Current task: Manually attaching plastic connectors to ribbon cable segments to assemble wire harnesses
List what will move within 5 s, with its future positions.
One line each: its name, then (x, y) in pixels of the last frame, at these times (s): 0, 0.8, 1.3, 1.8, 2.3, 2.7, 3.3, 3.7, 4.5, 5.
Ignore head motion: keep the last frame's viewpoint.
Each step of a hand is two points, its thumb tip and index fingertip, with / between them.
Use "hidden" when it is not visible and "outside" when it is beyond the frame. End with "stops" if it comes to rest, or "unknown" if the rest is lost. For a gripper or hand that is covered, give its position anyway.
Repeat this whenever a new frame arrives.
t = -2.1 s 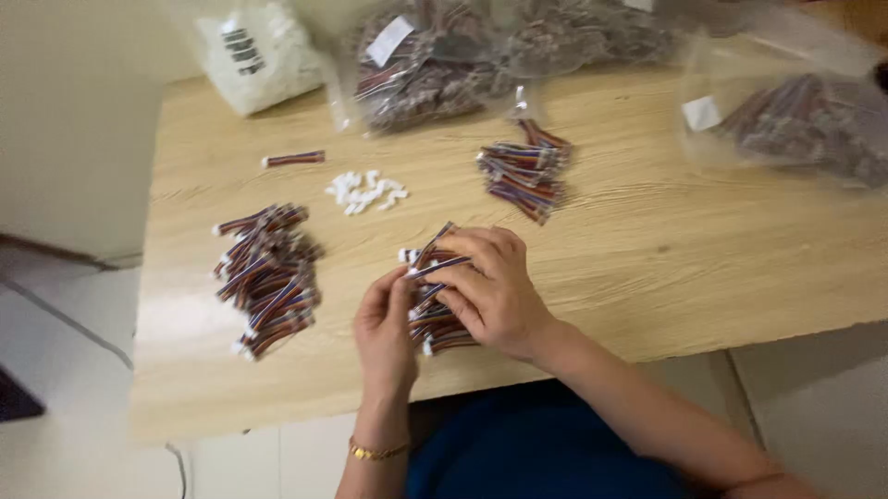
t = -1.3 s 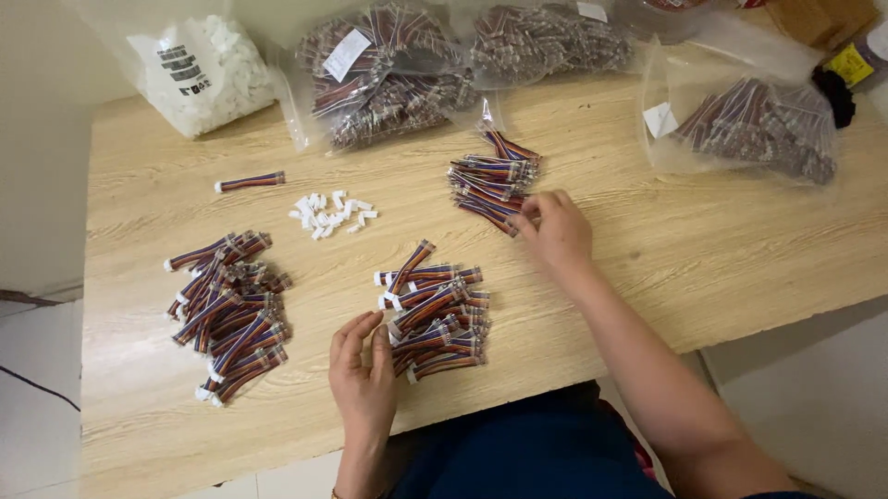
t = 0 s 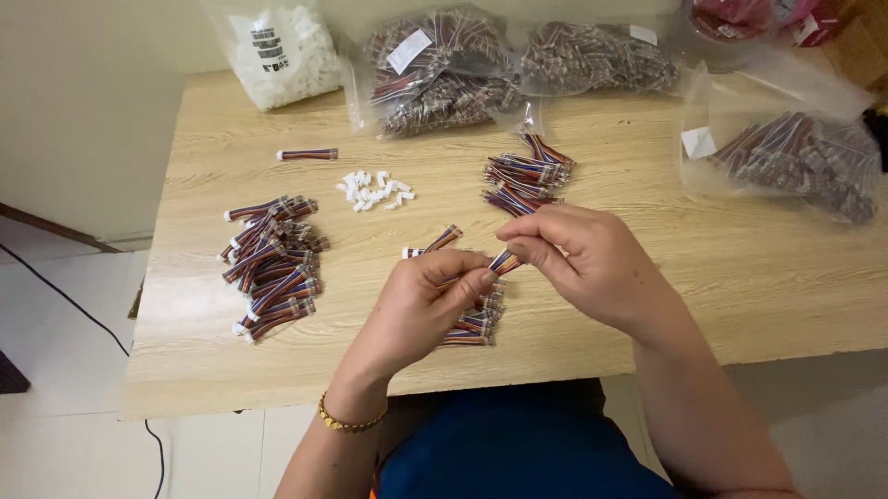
multicolored ribbon cable segment: (505, 261) (477, 260) (471, 274) (463, 278) (458, 279) (450, 270) (430, 251) (436, 254) (436, 252) (437, 259)
left hand: (491, 279)/(498, 280) (475, 272)/(478, 281) (449, 286)/(459, 293) (453, 287)/(456, 290) (454, 281)/(463, 286) (451, 269)/(455, 271) (444, 259)/(446, 252) (444, 258)/(447, 254) (441, 258)/(446, 254) (437, 261)/(437, 262)
right hand: (513, 240)/(497, 236) (487, 251)/(478, 240) (512, 250)/(500, 221) (480, 275)/(494, 276) (468, 280)/(479, 290) (465, 275)/(464, 281) (447, 257)/(447, 264) (449, 261)/(451, 271) (453, 267)/(451, 273) (451, 270)/(453, 277)

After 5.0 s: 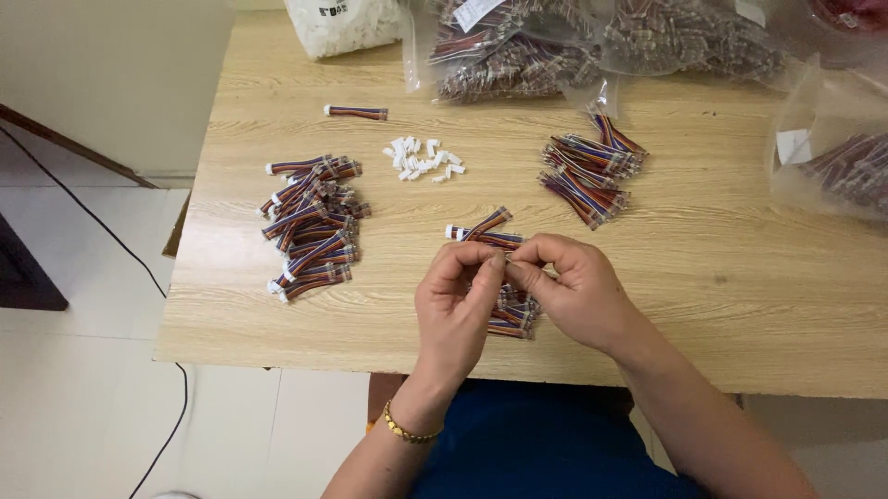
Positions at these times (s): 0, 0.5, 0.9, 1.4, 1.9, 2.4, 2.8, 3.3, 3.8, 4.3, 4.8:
multicolored ribbon cable segment: (506, 259) (494, 245) (508, 207) (508, 209) (514, 250) (512, 268) stops
left hand: (496, 256)/(496, 256) (483, 236)/(486, 235) (444, 180)/(438, 167) (449, 186)/(447, 176) (477, 251)/(487, 239) (484, 266)/(491, 256) (484, 264)/(490, 263) (466, 259)/(478, 239) (471, 262)/(485, 244) stops
right hand: (507, 265)/(507, 273) (500, 250)/(496, 256) (499, 208)/(500, 215) (502, 207)/(501, 216) (511, 255)/(513, 268) (511, 267)/(514, 279) (507, 273)/(504, 280) (513, 272)/(514, 280) stops

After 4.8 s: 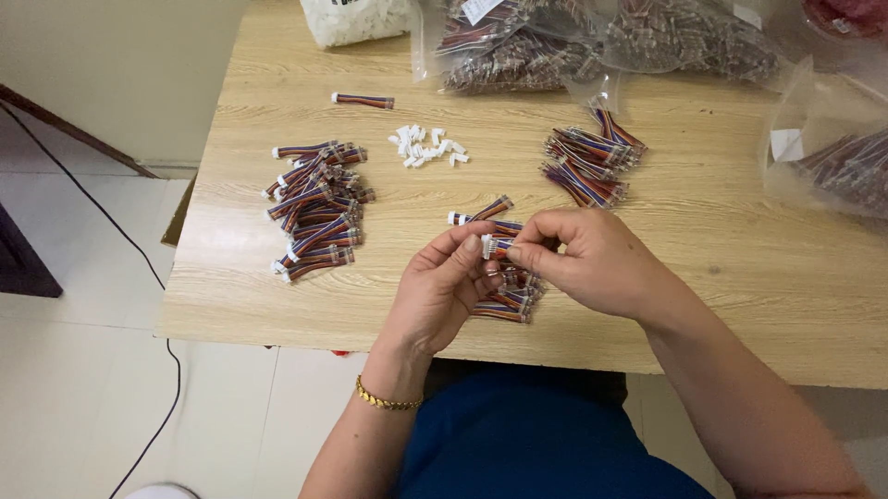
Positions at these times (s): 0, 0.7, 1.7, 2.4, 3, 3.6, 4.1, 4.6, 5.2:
left hand: (475, 240)/(492, 227) (477, 243)/(488, 229) (478, 246)/(487, 229) (475, 246)/(486, 231) (480, 245)/(488, 229) (490, 252)/(500, 238) stops

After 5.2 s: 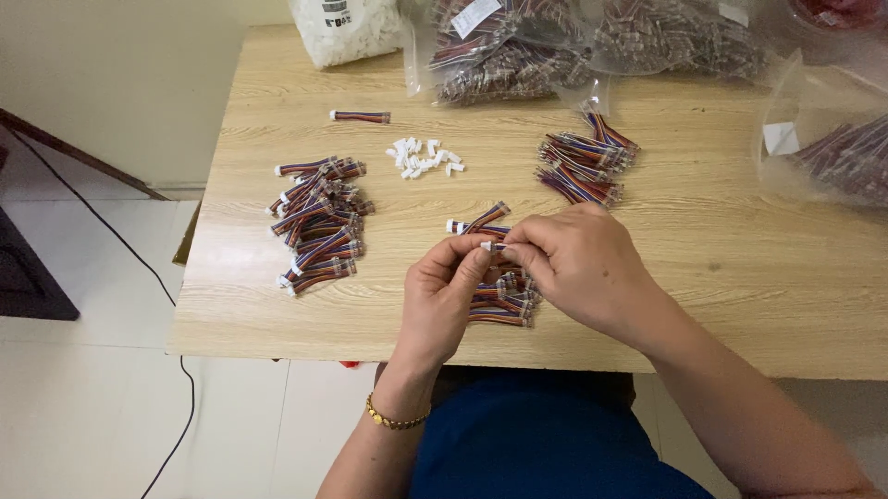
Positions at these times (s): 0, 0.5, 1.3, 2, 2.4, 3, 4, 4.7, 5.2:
multicolored ribbon cable segment: (508, 247) (504, 247) (510, 251) (511, 245) (518, 250) (520, 252) (504, 255) (508, 214) (507, 222)
small white plastic connector: (486, 245) (483, 245) (490, 248) (480, 245) (490, 248) (488, 247) (491, 254) (474, 205) (469, 215)
left hand: (485, 250)/(493, 242) (481, 250)/(488, 238) (490, 255)/(492, 238) (477, 244)/(482, 231) (487, 252)/(489, 238) (487, 250)/(490, 234) (492, 254)/(495, 243) (460, 224)/(477, 221) (498, 237)/(500, 243)
right hand: (510, 245)/(515, 254) (506, 249)/(514, 252) (512, 255)/(517, 258) (504, 249)/(505, 241) (513, 259)/(512, 260) (509, 263)/(511, 270) (502, 254)/(512, 260) (523, 218)/(515, 222) (518, 225)/(511, 222)

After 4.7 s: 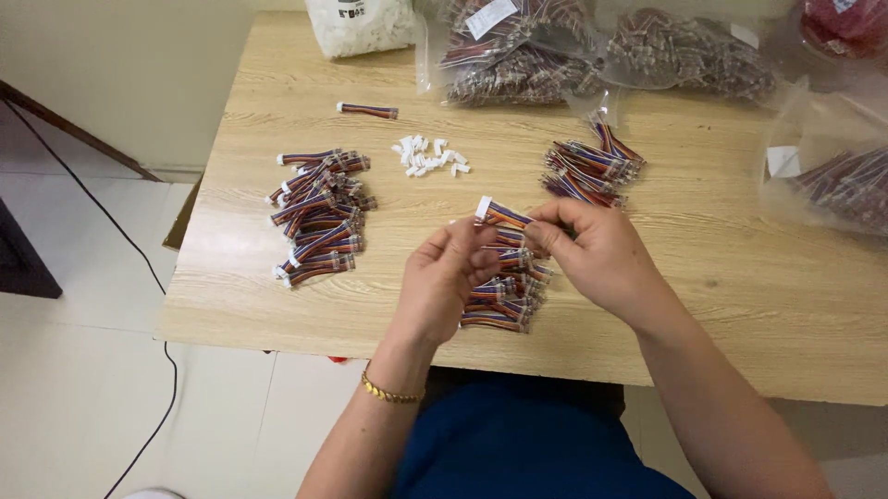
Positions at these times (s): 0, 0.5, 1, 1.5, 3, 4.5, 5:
multicolored ribbon cable segment: (516, 219) (514, 227) (510, 223) (500, 228) (530, 228) (528, 246) (527, 246)
small white plastic connector: (483, 208) (477, 217) (474, 205) (455, 209) (498, 216) (497, 246) (496, 245)
left hand: (466, 226)/(482, 224) (503, 241)/(505, 247) (493, 236)/(494, 246) (509, 247)/(508, 250) (489, 238)/(493, 236) (488, 239)/(496, 222) (483, 240)/(496, 225)
right hand: (531, 224)/(522, 227) (527, 231)/(520, 228) (528, 241)/(515, 221) (524, 249)/(518, 212) (523, 241)/(519, 244) (516, 255)/(530, 267) (516, 257)/(531, 269)

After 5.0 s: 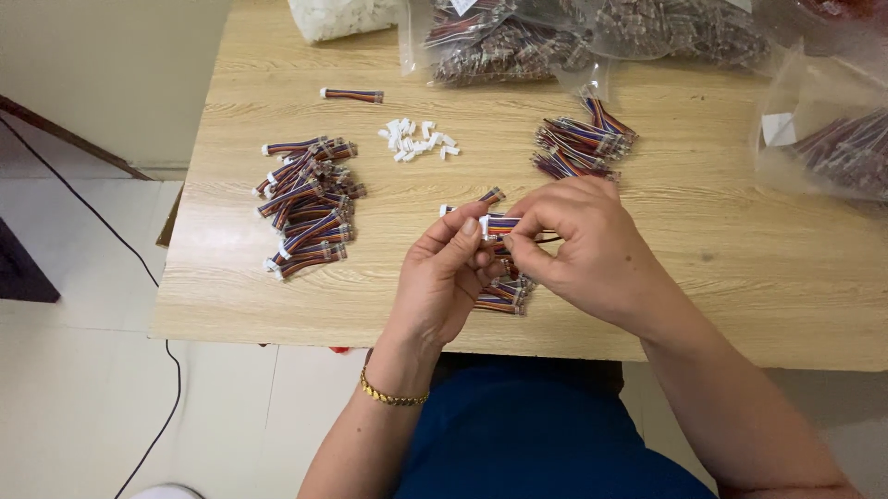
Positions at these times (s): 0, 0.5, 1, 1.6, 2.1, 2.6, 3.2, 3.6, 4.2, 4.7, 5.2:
multicolored ribbon cable segment: (516, 226) (513, 227) (511, 230) (508, 231) (507, 230) (510, 228) (504, 228) (500, 227) (484, 230) stops
small white plastic connector: (484, 226) (482, 228) (483, 231) (480, 231) (480, 228) (484, 230) (480, 231) (478, 228) (453, 228) stops
left hand: (472, 222)/(484, 206) (474, 223)/(485, 207) (473, 225)/(486, 213) (474, 229)/(481, 212) (479, 230)/(484, 211) (489, 235)/(489, 215) (483, 232)/(483, 213) (480, 230)/(479, 213) (452, 234)/(452, 223) stops
right hand: (504, 237)/(520, 249) (502, 234)/(517, 251) (506, 237)/(519, 249) (503, 236)/(516, 248) (506, 239)/(519, 250) (513, 235)/(523, 248) (503, 236)/(512, 244) (497, 232)/(505, 243) (586, 189)/(583, 177) (584, 195)/(600, 184) (613, 185)/(608, 189)

